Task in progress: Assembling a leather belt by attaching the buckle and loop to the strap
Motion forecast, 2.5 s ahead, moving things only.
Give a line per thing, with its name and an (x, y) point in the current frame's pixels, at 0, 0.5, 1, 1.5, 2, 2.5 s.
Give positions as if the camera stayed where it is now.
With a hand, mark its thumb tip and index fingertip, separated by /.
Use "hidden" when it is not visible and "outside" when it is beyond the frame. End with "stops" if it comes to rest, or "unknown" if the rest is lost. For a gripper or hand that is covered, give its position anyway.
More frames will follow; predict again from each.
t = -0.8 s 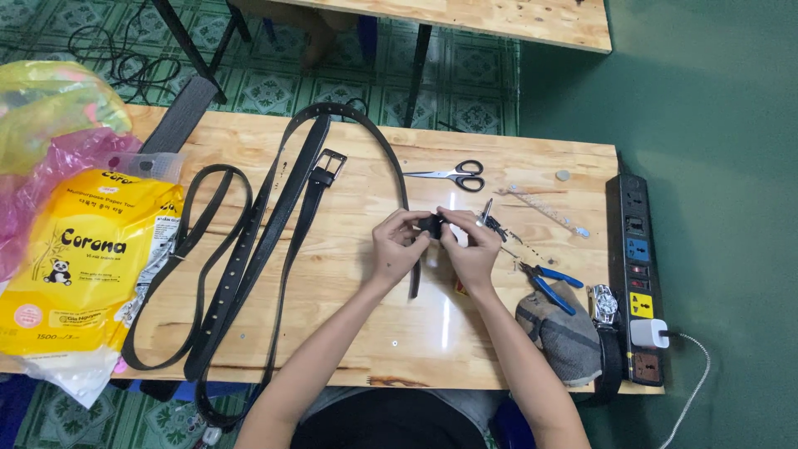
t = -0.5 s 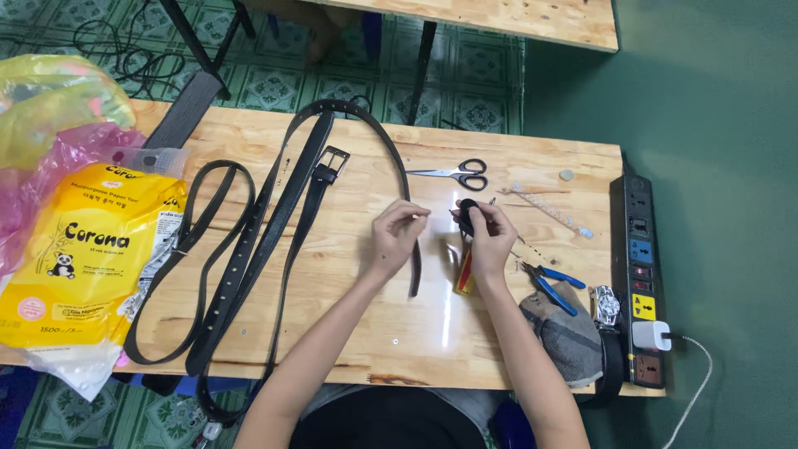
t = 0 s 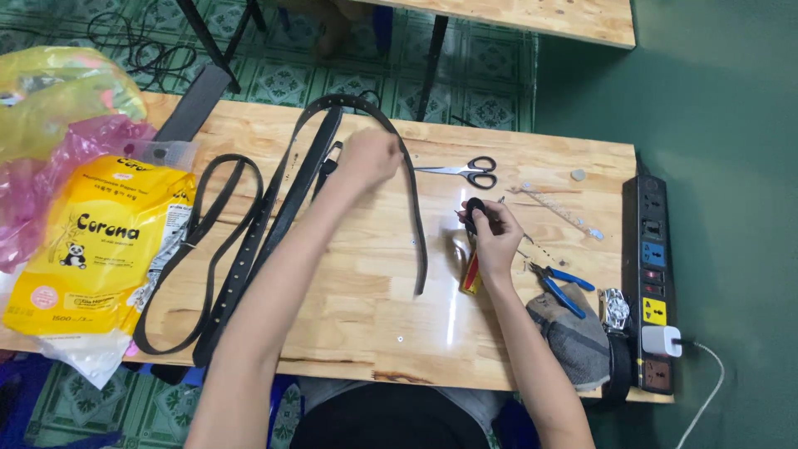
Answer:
black leather belt strap with holes: (307, 112) (309, 108) (319, 98) stops
belt buckle with black leather piece: (473, 215) (473, 215) (450, 222) (443, 228) (443, 233) (443, 236)
left hand: (397, 153)/(393, 158) (426, 258)/(416, 251) (435, 224)/(434, 183) (437, 227)/(425, 211) (433, 226)/(418, 205) (430, 223)/(416, 205)
right hand: (474, 211)/(474, 204) (476, 210)/(475, 204) (449, 220)/(450, 216) (448, 226)/(440, 222) stops

